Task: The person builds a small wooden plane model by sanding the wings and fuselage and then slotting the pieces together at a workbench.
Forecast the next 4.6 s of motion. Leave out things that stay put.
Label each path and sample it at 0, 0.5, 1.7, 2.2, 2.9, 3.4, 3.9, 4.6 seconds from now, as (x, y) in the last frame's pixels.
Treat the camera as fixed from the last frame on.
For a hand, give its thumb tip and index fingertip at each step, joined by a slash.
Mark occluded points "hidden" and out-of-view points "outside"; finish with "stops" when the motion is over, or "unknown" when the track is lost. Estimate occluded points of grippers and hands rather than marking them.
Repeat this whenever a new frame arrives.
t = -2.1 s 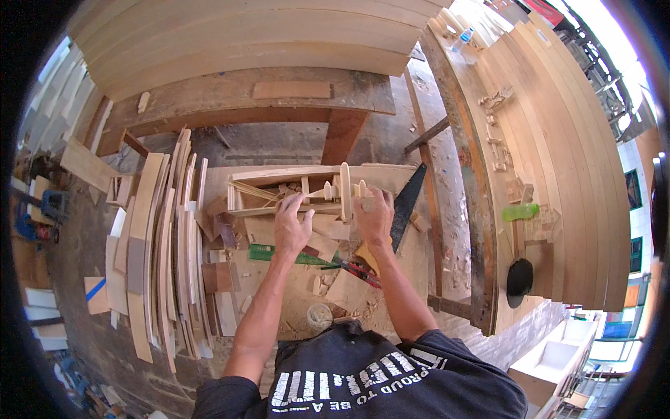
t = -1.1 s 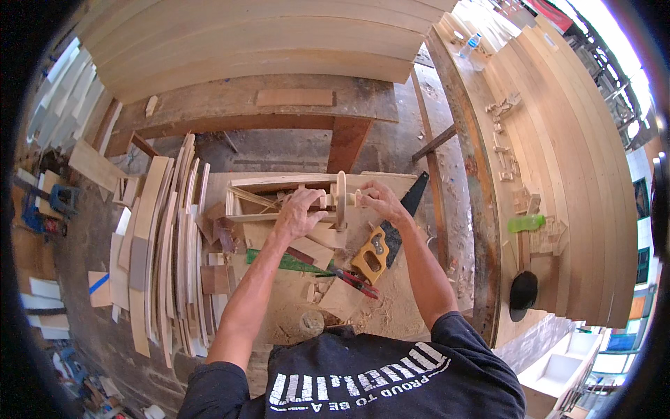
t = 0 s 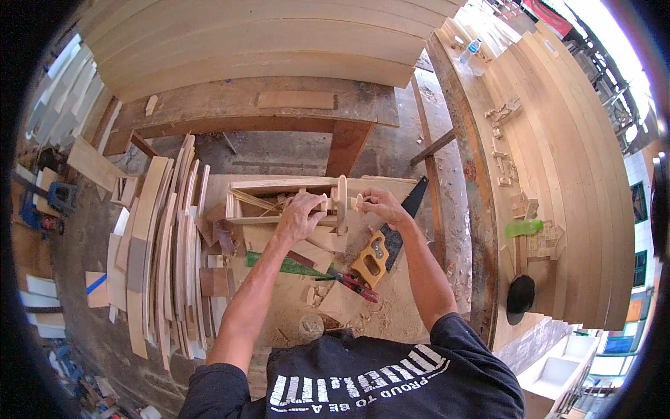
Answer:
left hand: (322, 214)/(324, 201) (323, 214)/(324, 200) (320, 216)/(319, 196) (320, 214)/(321, 202) (321, 214)/(321, 202) (315, 196)/(308, 190) (324, 204)/(318, 204) (325, 207)/(320, 206)
right hand: (358, 204)/(358, 201) (359, 205)/(358, 201) (362, 217)/(364, 193) (361, 215)/(363, 197) (361, 216)/(362, 196) (366, 201)/(367, 201) (361, 202)/(362, 209) (361, 203)/(363, 211)

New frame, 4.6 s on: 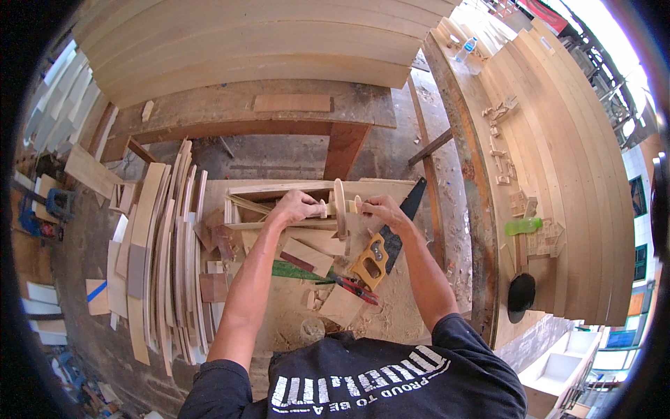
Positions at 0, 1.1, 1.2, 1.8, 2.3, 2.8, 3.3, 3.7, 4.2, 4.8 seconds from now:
small wooden airplane model: (340, 207) (337, 221) (337, 221) (336, 229) (333, 232) (359, 227) (369, 234) (344, 248) (331, 257) (326, 253)
left hand: (323, 210)/(318, 210) (319, 226)/(317, 223) (319, 227)/(317, 223) (316, 240)/(314, 233) (308, 239)/(309, 234) (308, 227)/(314, 220) (307, 234)/(300, 236) (281, 248)/(272, 257) (266, 259)/(257, 267) (264, 252)/(253, 262)
right hand: (359, 205)/(361, 214) (360, 223)/(359, 222) (360, 223)/(359, 223) (361, 235)/(359, 231) (370, 237)/(360, 234) (410, 233)/(408, 228) (427, 238)/(431, 239) (405, 253)/(409, 256) (398, 260)/(398, 262) (393, 257)/(393, 260)

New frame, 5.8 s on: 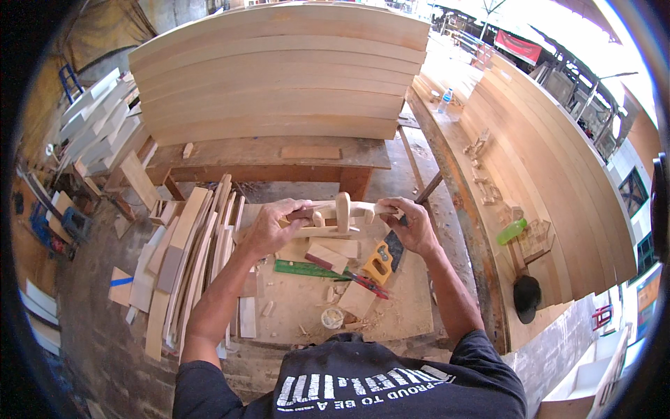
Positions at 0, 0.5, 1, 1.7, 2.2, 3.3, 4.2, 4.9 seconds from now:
small wooden airplane model: (343, 212) (344, 216) (349, 228) (347, 232) (343, 259) (338, 279) (344, 262) (356, 225)
left hand: (305, 221)/(306, 207) (312, 227)/(316, 221) (317, 235)/(322, 235) (318, 238)/(322, 236) (313, 243)/(323, 258) (321, 278)/(321, 283) (311, 268)/(320, 259) (311, 227)/(299, 211)
right hand: (383, 217)/(381, 203) (382, 222)/(374, 208) (372, 233)/(370, 226) (371, 234)/(368, 227) (370, 251)/(365, 257) (357, 273)/(361, 285) (374, 267)/(369, 258) (400, 230)/(401, 228)

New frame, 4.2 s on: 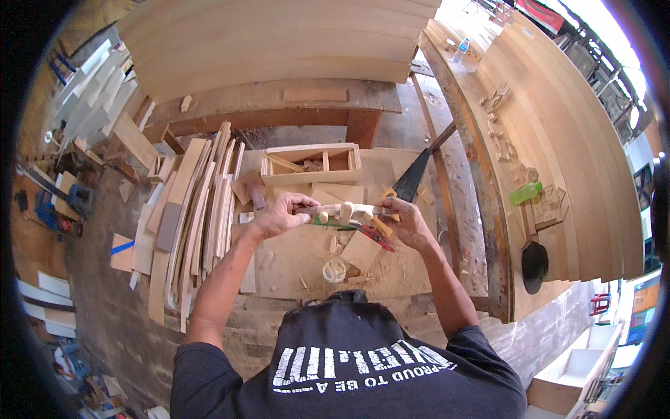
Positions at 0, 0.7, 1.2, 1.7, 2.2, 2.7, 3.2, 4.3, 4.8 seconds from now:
small wooden airplane model: (347, 211) (359, 170) (350, 174) (343, 189) (352, 219) (333, 239) (350, 243) (396, 282) (382, 278)
left hand: (311, 218)/(321, 208) (309, 173)/(295, 155) (340, 183)/(350, 192) (340, 194)/(339, 200) (345, 220)/(343, 229) (324, 242)/(322, 247) (315, 230)/(324, 242) (392, 283)/(384, 286) (374, 279)/(369, 281)
right hand: (379, 218)/(375, 207) (409, 178)/(411, 176) (398, 182)/(400, 181) (387, 201)/(385, 185) (385, 191)/(379, 190) (368, 218)/(363, 220) (392, 241)/(387, 241) (430, 286)/(423, 287) (417, 281)/(411, 282)

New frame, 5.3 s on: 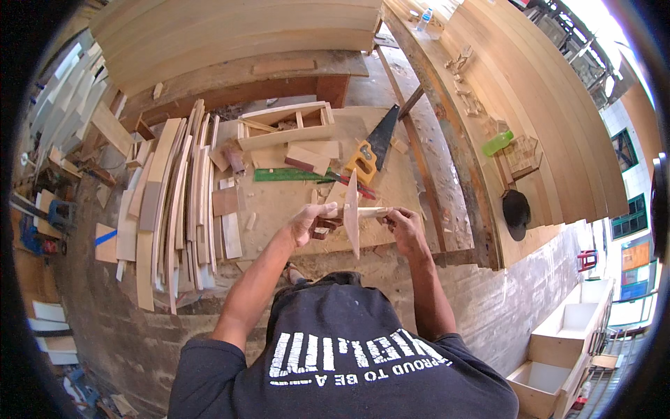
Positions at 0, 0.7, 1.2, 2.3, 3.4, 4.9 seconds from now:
small wooden airplane model: (352, 214) (342, 198) (310, 175) (305, 161) (318, 169) (322, 155)
left hand: (335, 203)/(341, 214) (327, 197)/(329, 210) (302, 178)/(308, 184) (300, 164)/(305, 167) (312, 171)/(314, 175) (311, 160)/(310, 149)
right hand: (390, 210)/(383, 214) (378, 182)/(372, 187) (363, 166)/(360, 166) (325, 168)/(323, 169) (356, 145)/(349, 151) (359, 150)/(354, 155)

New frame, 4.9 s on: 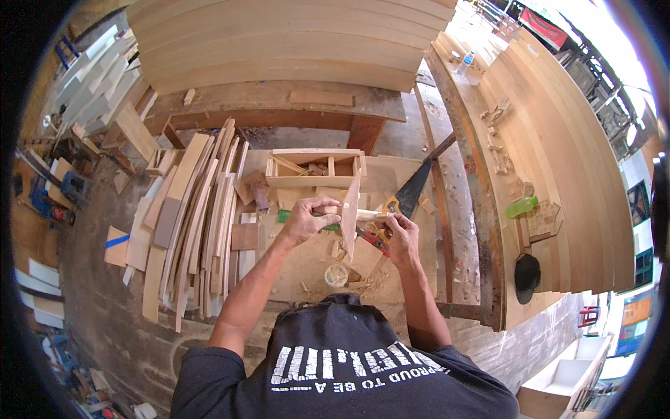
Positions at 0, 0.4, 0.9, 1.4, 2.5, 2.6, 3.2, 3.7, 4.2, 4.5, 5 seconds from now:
small wooden airplane model: (351, 214) (351, 210) (350, 211) (351, 211) (378, 182) (376, 178) (319, 141) (327, 160) (343, 170) (349, 156) (346, 155)
left hand: (339, 219)/(339, 206) (339, 216)/(336, 204) (337, 215)/(335, 205) (338, 216)/(335, 205) (364, 197)/(366, 197) (363, 194)/(365, 194) (320, 158)/(322, 157) (315, 176)/(317, 177) (326, 181)/(327, 184) (331, 164)/(333, 162) (325, 158)/(327, 152)
right hand: (388, 214)/(382, 217) (388, 211)/(384, 213) (387, 209)/(382, 212) (388, 211)/(383, 214) (429, 154)/(424, 164) (436, 150)/(429, 158) (399, 213)/(391, 216) (379, 156)/(374, 157) (372, 155)/(369, 160) (381, 149)/(377, 153) (377, 156)/(375, 155)

